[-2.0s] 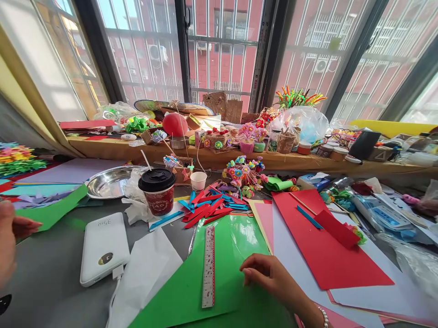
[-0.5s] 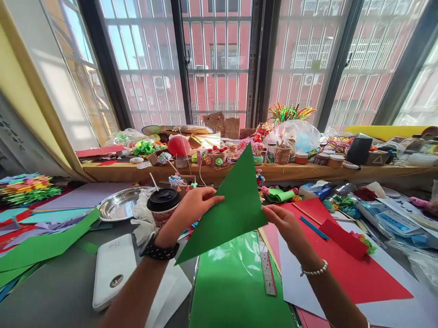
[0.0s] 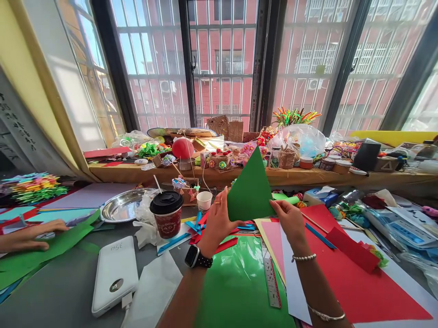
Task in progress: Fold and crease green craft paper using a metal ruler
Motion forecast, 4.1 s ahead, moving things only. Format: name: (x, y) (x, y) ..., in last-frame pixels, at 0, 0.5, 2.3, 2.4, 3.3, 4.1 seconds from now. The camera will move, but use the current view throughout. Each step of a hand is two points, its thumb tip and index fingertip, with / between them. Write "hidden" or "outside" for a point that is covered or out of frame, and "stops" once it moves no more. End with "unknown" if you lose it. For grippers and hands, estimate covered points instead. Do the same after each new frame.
green craft paper sheet: (250, 193) (243, 207) (255, 226) (253, 210) (237, 209) (258, 223)
left hand: (244, 219)/(228, 189) (239, 231)/(223, 202) (239, 233)/(231, 215) (233, 226)/(235, 219) (218, 217)/(220, 214) (231, 243)/(229, 238)
right hand: (270, 200)/(268, 206) (260, 208)/(262, 215) (263, 219)/(276, 227) (274, 209)/(273, 212) (273, 222)/(286, 231) (277, 212)/(276, 208)

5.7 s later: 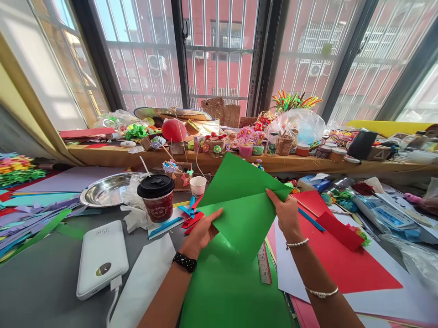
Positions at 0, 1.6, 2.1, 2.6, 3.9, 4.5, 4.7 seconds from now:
green craft paper sheet: (243, 202) (231, 208) (229, 216) (226, 221) (270, 241) (271, 245) (272, 246)
right hand: (267, 190)/(267, 190) (258, 206)/(249, 186) (262, 227)/(229, 211) (242, 238)/(232, 202) (275, 209)/(279, 203) stops

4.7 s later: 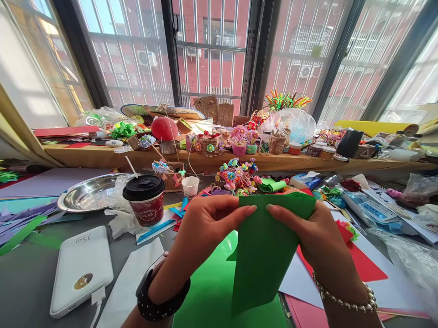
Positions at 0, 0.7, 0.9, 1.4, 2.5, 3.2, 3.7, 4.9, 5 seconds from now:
green craft paper sheet: (266, 248) (255, 248) (252, 249) (250, 251) (254, 258) (250, 242) (245, 231) (245, 204) (246, 203)
right hand: (269, 209)/(271, 203) (282, 201)/(281, 200) (281, 202)/(281, 201) (276, 203)/(280, 201) (276, 200)/(283, 202) (266, 197)/(261, 190) (254, 205)/(249, 200) stops

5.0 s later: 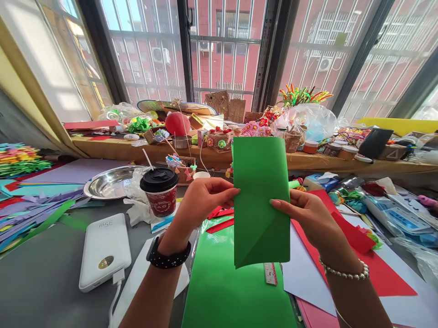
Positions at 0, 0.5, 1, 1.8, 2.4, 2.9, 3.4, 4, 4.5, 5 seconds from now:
green craft paper sheet: (261, 200) (254, 185) (251, 183) (255, 184) (276, 165) (280, 163) (274, 165) (269, 168) (268, 169) (265, 174)
left hand: (242, 193)/(238, 195) (234, 181)/(230, 182) (232, 178)/(229, 182) (236, 181)/(234, 184) (259, 209)/(255, 213) (262, 217)/(260, 205) (257, 203)/(253, 199) (249, 189)/(247, 189) (248, 189)/(245, 190) (245, 192)/(241, 194)
right hand: (272, 201)/(267, 196) (267, 205)/(261, 200) (267, 204)/(262, 201) (264, 203)/(260, 200) (280, 192)/(278, 188) (282, 190)/(280, 186) (278, 194)/(275, 188) (273, 196)/(269, 189) (273, 196)/(269, 190) (285, 188)/(284, 190)

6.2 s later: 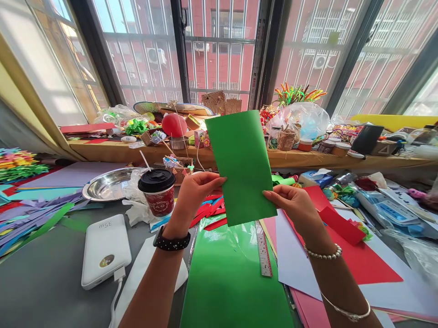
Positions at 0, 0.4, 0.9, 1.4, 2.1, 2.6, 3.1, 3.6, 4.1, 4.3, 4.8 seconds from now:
green craft paper sheet: (242, 168) (236, 164) (233, 165) (260, 198) (250, 204) (256, 210) (263, 217) (269, 243) (266, 241) (259, 232) (253, 229)
left hand: (228, 179)/(225, 181) (224, 177)/(221, 177) (220, 179)/(217, 179) (240, 202)/(233, 205) (238, 191)/(235, 199) (235, 195)/(234, 200) (236, 197)/(231, 197) (256, 216)/(264, 210) (247, 221)/(251, 223) (244, 218)/(247, 220) (242, 213)/(244, 217)
right hand: (264, 194)/(268, 199) (262, 195)/(269, 200) (259, 204)/(265, 210) (275, 189)/(271, 180) (265, 197)/(262, 188) (272, 192)/(269, 191) (276, 191)/(277, 195) (264, 212)/(256, 219) (258, 217)/(261, 229) (258, 216)/(258, 225) (259, 211)/(255, 220)

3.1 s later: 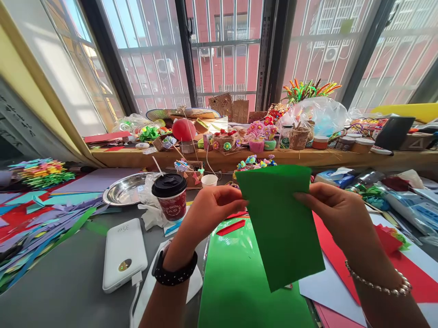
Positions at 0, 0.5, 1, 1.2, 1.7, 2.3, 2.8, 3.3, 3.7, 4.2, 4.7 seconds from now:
green craft paper sheet: (282, 223) (290, 252) (287, 251) (278, 240) (271, 236) (240, 232) (232, 229) (238, 232) (232, 227) (241, 238) (266, 224)
left hand: (251, 202)/(245, 201) (275, 223)/(282, 216) (264, 228)/(269, 230) (261, 224)/(264, 227) (258, 219)/(260, 222) (261, 217)/(264, 217) (255, 215)/(252, 217) (261, 221)/(269, 224) (250, 211)/(252, 215) (262, 227)/(270, 227) (229, 215)/(236, 213)
right hand: (295, 194)/(296, 198) (282, 217)/(274, 224) (277, 223)/(280, 236) (276, 222)/(276, 232) (277, 217)/(272, 225) (277, 213)/(269, 215) (295, 212)/(284, 213) (288, 225)/(275, 222) (328, 206)/(313, 201) (283, 223)/(274, 228) (323, 215)/(312, 219)

